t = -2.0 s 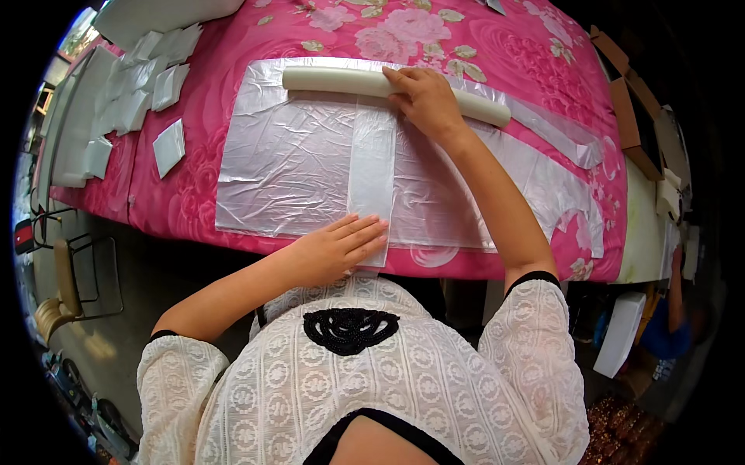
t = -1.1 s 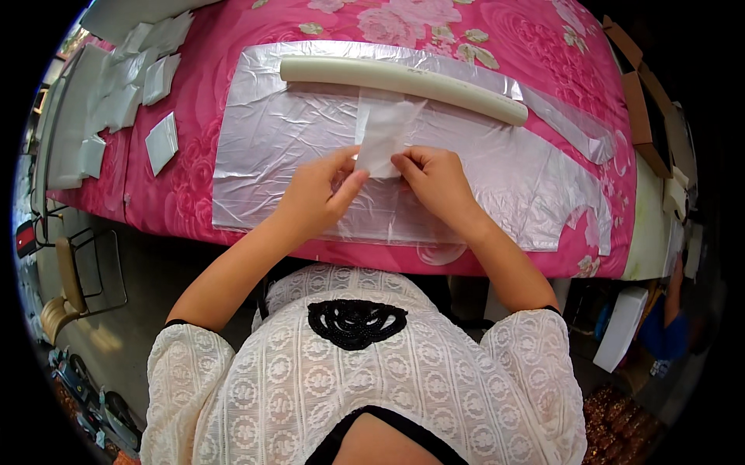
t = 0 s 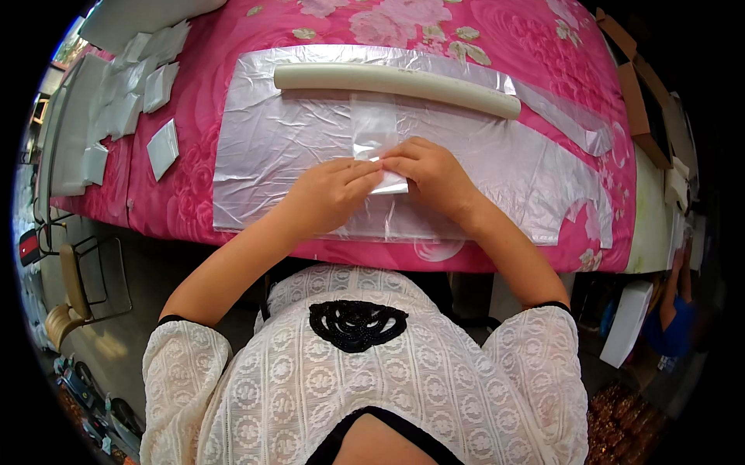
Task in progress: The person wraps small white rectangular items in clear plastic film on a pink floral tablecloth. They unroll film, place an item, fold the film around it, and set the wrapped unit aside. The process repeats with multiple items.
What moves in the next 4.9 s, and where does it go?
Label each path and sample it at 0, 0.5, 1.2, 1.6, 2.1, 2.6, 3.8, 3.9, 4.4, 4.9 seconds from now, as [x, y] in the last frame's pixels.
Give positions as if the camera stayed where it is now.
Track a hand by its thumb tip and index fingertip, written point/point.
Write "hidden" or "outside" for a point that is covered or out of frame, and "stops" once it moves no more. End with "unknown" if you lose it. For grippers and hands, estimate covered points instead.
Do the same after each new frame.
white plastic pipe: [399, 80] [399, 80] [399, 80] [399, 80] [399, 80] [411, 141] [487, 200] [474, 196] [470, 193] [480, 197]
clear plastic apron sheet: [377, 151] [367, 160] [366, 161] [287, 276] [159, 150] stops
clear plastic apron sheet: [419, 130] [419, 130] [419, 130] [419, 130] [419, 130] [419, 130] [473, 180] [426, 171] [421, 162] [419, 158]
left hand: [357, 196]/[381, 173] [350, 171]/[337, 146] [370, 217]/[354, 155] [288, 264]/[293, 262] [156, 135]/[149, 119] [383, 182]/[382, 125] [397, 167]/[396, 170] [315, 151]/[317, 153] [419, 167]/[440, 129] [453, 196]/[462, 149]
right hand: [403, 173]/[388, 165] [385, 163]/[390, 175] [378, 169]/[379, 132] [267, 257]/[260, 224] [293, 232]/[280, 211] [413, 167]/[427, 129] [457, 269]/[478, 248] [461, 264]/[489, 248] [459, 268]/[473, 277] [483, 108]/[474, 123]

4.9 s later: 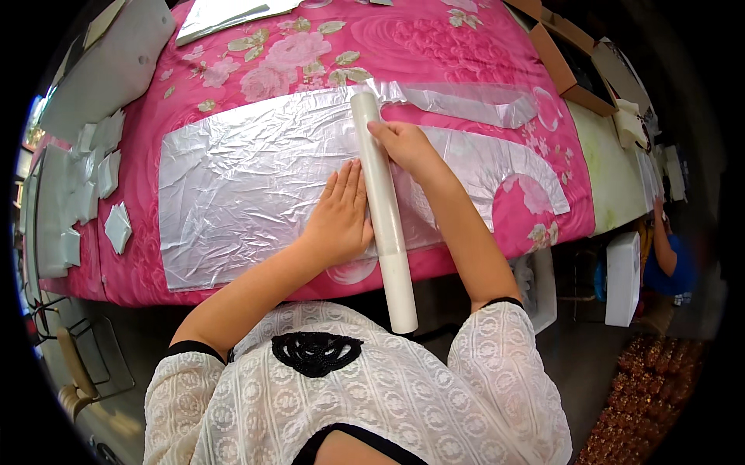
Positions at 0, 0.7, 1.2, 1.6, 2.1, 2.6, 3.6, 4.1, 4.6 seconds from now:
white plastic pipe: [383, 209] [384, 208] [384, 208] [384, 208] [384, 208] [384, 208] [384, 208] [315, 226] [190, 242]
clear plastic apron sheet: [309, 192] [314, 182] [299, 177] [290, 203] [284, 211] [281, 200] [289, 189] [254, 185] [203, 196]
left hand: [365, 216]/[361, 169] [367, 218]/[363, 171] [373, 216]/[365, 169] [223, 226]/[209, 196] [211, 226]/[180, 185] [197, 266]/[185, 224] [196, 259]/[183, 227] [188, 264]/[178, 234] [198, 314]/[191, 297]
right hand: [369, 124]/[371, 140] [563, 66]/[556, 58] [159, 219]/[165, 182] [216, 216]/[211, 153] [243, 190]/[203, 180] [209, 272]/[193, 261] [551, 110]/[557, 103] [274, 256]/[255, 225] [193, 257]/[176, 236]

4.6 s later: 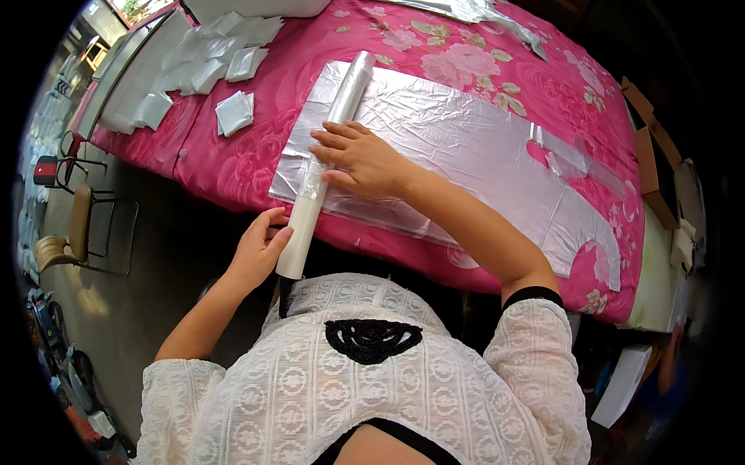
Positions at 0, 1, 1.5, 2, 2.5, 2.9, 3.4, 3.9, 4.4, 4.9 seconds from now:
white plastic pipe: [324, 160] [373, 131] [360, 188] [361, 189] [359, 227] [426, 163] [433, 162] [450, 107] stops
clear plastic apron sheet: [331, 134] [399, 93] [384, 161] [384, 161] [446, 151] [427, 147] [421, 166] [419, 169] [423, 170] [431, 142]
left hand: [288, 230]/[285, 212] [353, 172]/[353, 171] [327, 236]/[336, 245] [326, 238]/[335, 246] [288, 255]/[308, 234] [389, 238]/[416, 197] [406, 275]/[421, 223] [393, 246]/[406, 229] [395, 210]/[417, 175] [418, 188]/[425, 148]
right hand: [324, 175]/[313, 148] [356, 115]/[369, 113] [425, 102]/[427, 113] [427, 115]/[429, 120] [504, 104]/[501, 104] [456, 98]/[455, 98] [447, 179]/[437, 147] [446, 176]/[425, 153] [433, 191]/[427, 174] [434, 160]/[439, 165]

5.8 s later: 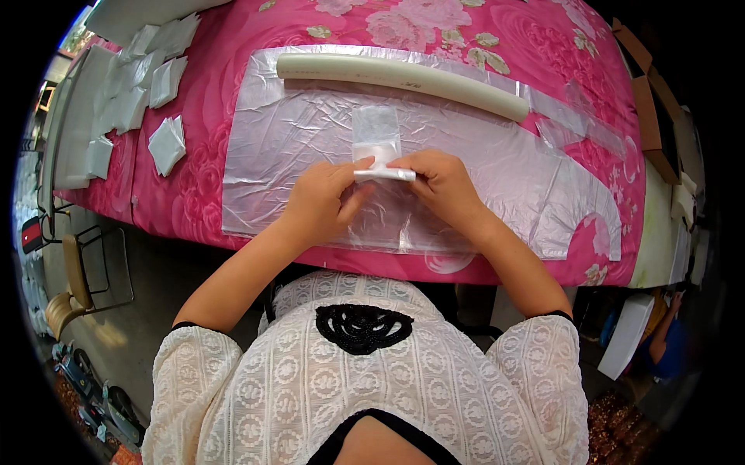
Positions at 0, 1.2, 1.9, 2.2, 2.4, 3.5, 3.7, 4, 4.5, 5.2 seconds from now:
white plastic pipe: [405, 77] [405, 77] [405, 77] [405, 77] [405, 77] [405, 77] [405, 77] [405, 77] [405, 77] [459, 151]
clear plastic apron sheet: [380, 153] hidden [162, 156] stops
clear plastic apron sheet: [425, 137] [425, 137] [425, 137] [425, 137] [398, 160] [410, 153] [416, 154] [423, 157] [424, 152] [415, 140]
left hand: [356, 190]/[365, 160] [319, 237]/[323, 223] [158, 157]/[152, 151] [233, 99]/[232, 75] [285, 52]/[287, 39] [262, 51]/[256, 47] [258, 52]/[252, 47] [253, 53]/[248, 46] [264, 117]/[261, 83] [307, 152]/[286, 110]
right hand: [400, 176]/[395, 168] [332, 154]/[329, 112] [290, 202]/[279, 185] [483, 82]/[485, 71] [535, 101]/[542, 91] [542, 101]/[539, 89] [561, 128]/[562, 119] [603, 121]/[601, 116] [538, 93]/[542, 68] [467, 194]/[486, 153]

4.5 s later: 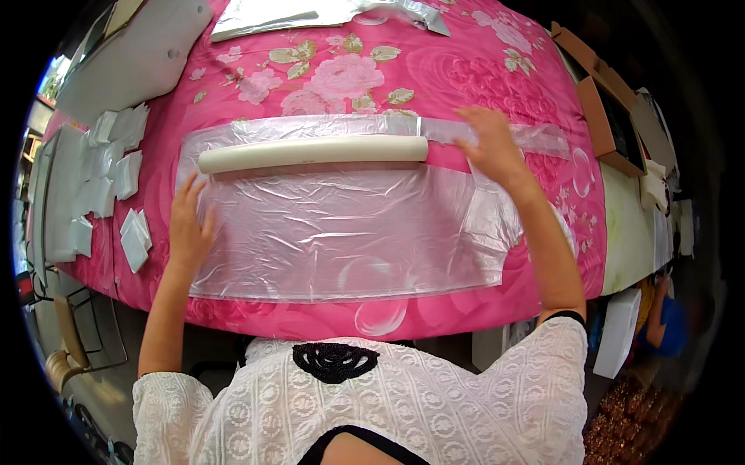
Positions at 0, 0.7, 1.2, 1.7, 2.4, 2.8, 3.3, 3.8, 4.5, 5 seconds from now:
white plastic pipe: [312, 152] [383, 218] [550, 231] [346, 227] [351, 230] [388, 243] [396, 244] [386, 247] stops
clear plastic apron sheet: [355, 221] [345, 210] [360, 208] [373, 206] [386, 204] [396, 190] [404, 193] [362, 227] [299, 219] [304, 219]
clear plastic apron sheet: hidden hidden hidden hidden hidden hidden hidden hidden [437, 233] [458, 211]
left hand: [212, 207]/[204, 178] [252, 234]/[229, 199] [246, 238]/[226, 204] unknown
right hand: [463, 139]/[464, 111] [397, 256]/[411, 214] [538, 260]/[558, 234] [348, 277]/[370, 239] [449, 233]/[466, 204] [560, 232]/[562, 226] [555, 241]/[559, 239] [387, 323]/[388, 295] [311, 272]/[309, 235] [569, 220]/[557, 210]

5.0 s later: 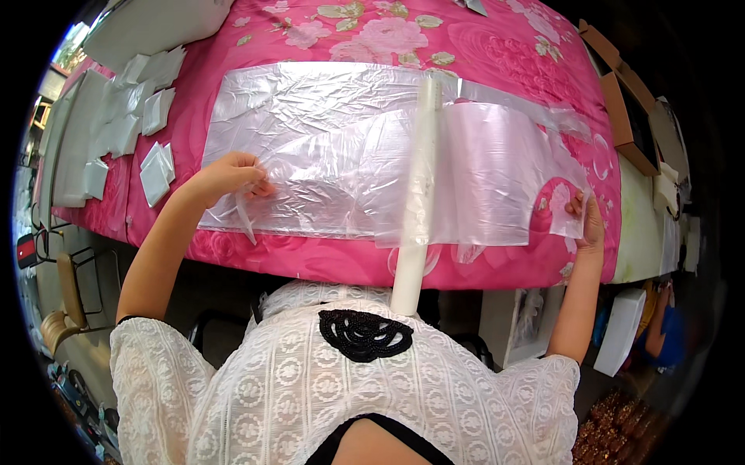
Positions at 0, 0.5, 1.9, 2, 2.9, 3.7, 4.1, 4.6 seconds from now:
white plastic pipe: [419, 194] [419, 194] [422, 193] [423, 192] [428, 194] [432, 195] [312, 186] [226, 169]
clear plastic apron sheet: [338, 163] [333, 164] [356, 152] [353, 152] [345, 151] [333, 156] [277, 156] [220, 146]
clear plastic apron sheet: [483, 174] [507, 181] stops
left hand: [259, 175]/[263, 181] [238, 164]/[242, 169] [407, 195]/[411, 153] [406, 195]/[409, 153] [408, 196]/[410, 155] [405, 191]/[414, 146] [188, 182]/[196, 153] [234, 262]/[210, 235]
right hand: [588, 191]/[577, 181] [451, 256]/[465, 256] [424, 118]/[430, 126] [432, 91]/[428, 98] [338, 47]/[324, 34] [437, 196]/[431, 157] [238, 242]/[227, 229] [200, 192]/[193, 161]

